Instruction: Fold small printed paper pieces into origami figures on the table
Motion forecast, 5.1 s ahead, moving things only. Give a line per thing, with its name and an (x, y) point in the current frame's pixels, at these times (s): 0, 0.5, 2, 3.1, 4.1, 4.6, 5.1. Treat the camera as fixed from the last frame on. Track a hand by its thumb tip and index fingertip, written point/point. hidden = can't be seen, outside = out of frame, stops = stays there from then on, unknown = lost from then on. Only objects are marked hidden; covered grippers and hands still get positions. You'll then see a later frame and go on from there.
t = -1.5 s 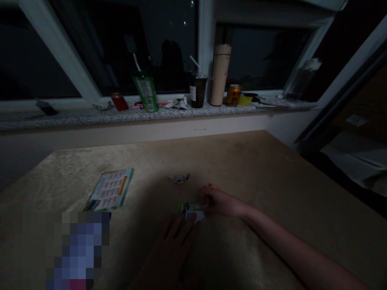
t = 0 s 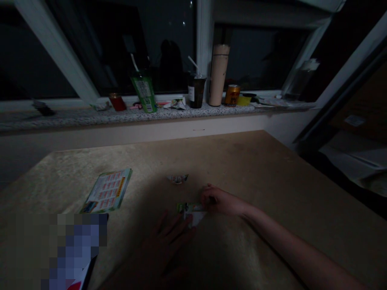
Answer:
left hand: (185, 269)/(198, 231) (185, 268)/(197, 230) (186, 260)/(197, 227) (183, 251)/(191, 222) (179, 235)/(188, 218) (186, 234)/(187, 219) (189, 225)/(187, 220)
right hand: (208, 210)/(204, 211) (198, 226)/(201, 214) (208, 213)/(194, 208) (196, 230)/(188, 211) (196, 226)/(194, 222) (194, 227)/(195, 223) (195, 232)/(196, 224)

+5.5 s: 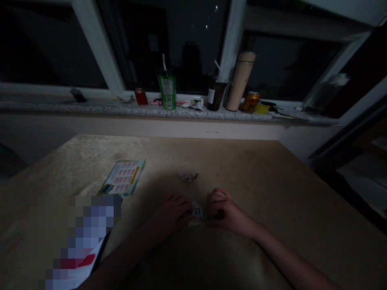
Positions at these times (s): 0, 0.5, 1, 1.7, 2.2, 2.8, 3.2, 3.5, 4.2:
left hand: (194, 215)/(193, 215) (193, 212)/(192, 213) (192, 209)/(192, 209) (187, 206)/(194, 204) (189, 208)/(196, 201) (208, 273)/(196, 230) (210, 274)/(196, 228) (208, 274)/(194, 226) (208, 278)/(197, 222)
right hand: (204, 227)/(208, 220) (201, 217)/(205, 214) (195, 212)/(197, 212) (195, 231)/(189, 225) (201, 228)/(190, 220) (203, 225)/(191, 221) (202, 226)/(191, 221) (204, 227)/(198, 223) (210, 223)/(201, 222)

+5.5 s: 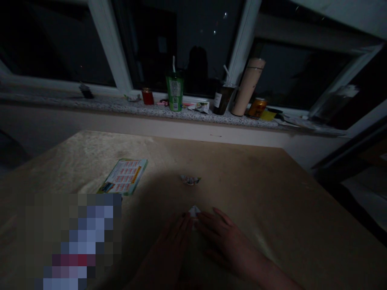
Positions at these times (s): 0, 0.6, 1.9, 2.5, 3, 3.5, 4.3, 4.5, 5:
small green and white printed paper: (194, 216) (194, 217) (196, 220) (203, 225) (206, 242) (205, 230) (198, 222) stops
left hand: (197, 283)/(196, 227) (188, 272)/(194, 225) (188, 230)/(194, 219) (198, 254)/(211, 238) (190, 257)/(206, 250) (190, 246)/(205, 234) (190, 234)/(197, 229) (187, 228)/(193, 226) (194, 230)/(191, 218)
right hand: (208, 249)/(194, 226) (207, 246)/(194, 227) (207, 241)/(200, 236) (209, 230)/(203, 232) (210, 228)/(210, 239) (208, 227)/(205, 218) (207, 234)/(203, 228) (208, 231)/(208, 229) (209, 220)/(210, 223)

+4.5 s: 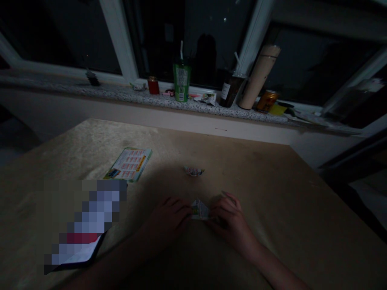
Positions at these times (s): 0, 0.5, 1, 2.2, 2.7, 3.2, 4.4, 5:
left hand: (188, 216)/(194, 215) (195, 219)/(192, 207) (192, 208)/(194, 207) (198, 260)/(203, 216) (202, 266)/(204, 215) (202, 265)/(204, 217) (202, 269)/(207, 217) (201, 269)/(207, 217)
right hand: (209, 220)/(209, 218) (210, 210)/(211, 213) (210, 209)/(207, 211) (204, 210)/(205, 210) (208, 208)/(206, 211) (205, 215)/(205, 195) (214, 216)/(202, 190) (212, 216)/(200, 193)

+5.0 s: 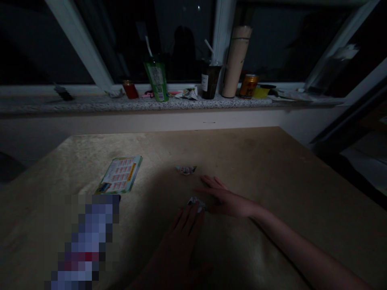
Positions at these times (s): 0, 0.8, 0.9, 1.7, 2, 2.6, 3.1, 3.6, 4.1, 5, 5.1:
small green and white printed paper: (196, 205) (195, 203) (195, 204) (194, 207) (194, 207) (195, 206) (194, 208) (195, 211) (196, 212) (203, 215) (204, 215)
left hand: (207, 264)/(205, 213) (206, 264)/(202, 211) (206, 264)/(203, 212) (196, 248)/(190, 208) (196, 251)/(190, 212) (191, 228)/(191, 210) (184, 215)/(190, 202) (178, 214)/(189, 208) (179, 220)/(196, 215) (203, 225)/(207, 217) (201, 221)/(205, 214)
right hand: (210, 211)/(196, 191) (205, 209)/(195, 193) (205, 209)/(194, 194) (205, 209)/(192, 199) (205, 209)/(192, 199) (206, 208)/(195, 195) (205, 215)/(195, 200) (207, 216)/(202, 207) (207, 211)/(209, 210) (210, 204)/(210, 204) (213, 206)/(209, 209)

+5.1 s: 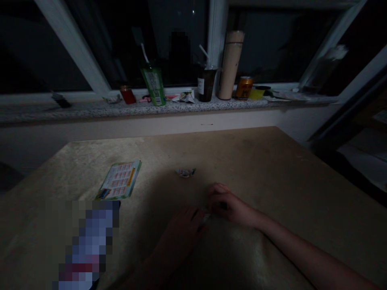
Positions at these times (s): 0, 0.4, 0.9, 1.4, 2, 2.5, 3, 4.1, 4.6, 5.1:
small green and white printed paper: (205, 217) (204, 219) (204, 217) (205, 216) (204, 215) (195, 214) stops
left hand: (202, 224)/(206, 217) (202, 225)/(204, 217) (200, 224)/(205, 218) (201, 224)/(205, 218) (201, 222)/(206, 218) (192, 236)/(205, 222) (187, 238)/(206, 221) stops
right hand: (213, 209)/(210, 211) (213, 221)/(208, 216) (210, 218)/(210, 222) (211, 219)/(210, 222) (211, 220)/(212, 221) (210, 217)/(207, 216) (212, 220)/(211, 223) (213, 211)/(209, 205) (212, 213)/(211, 211) (213, 211)/(209, 204)

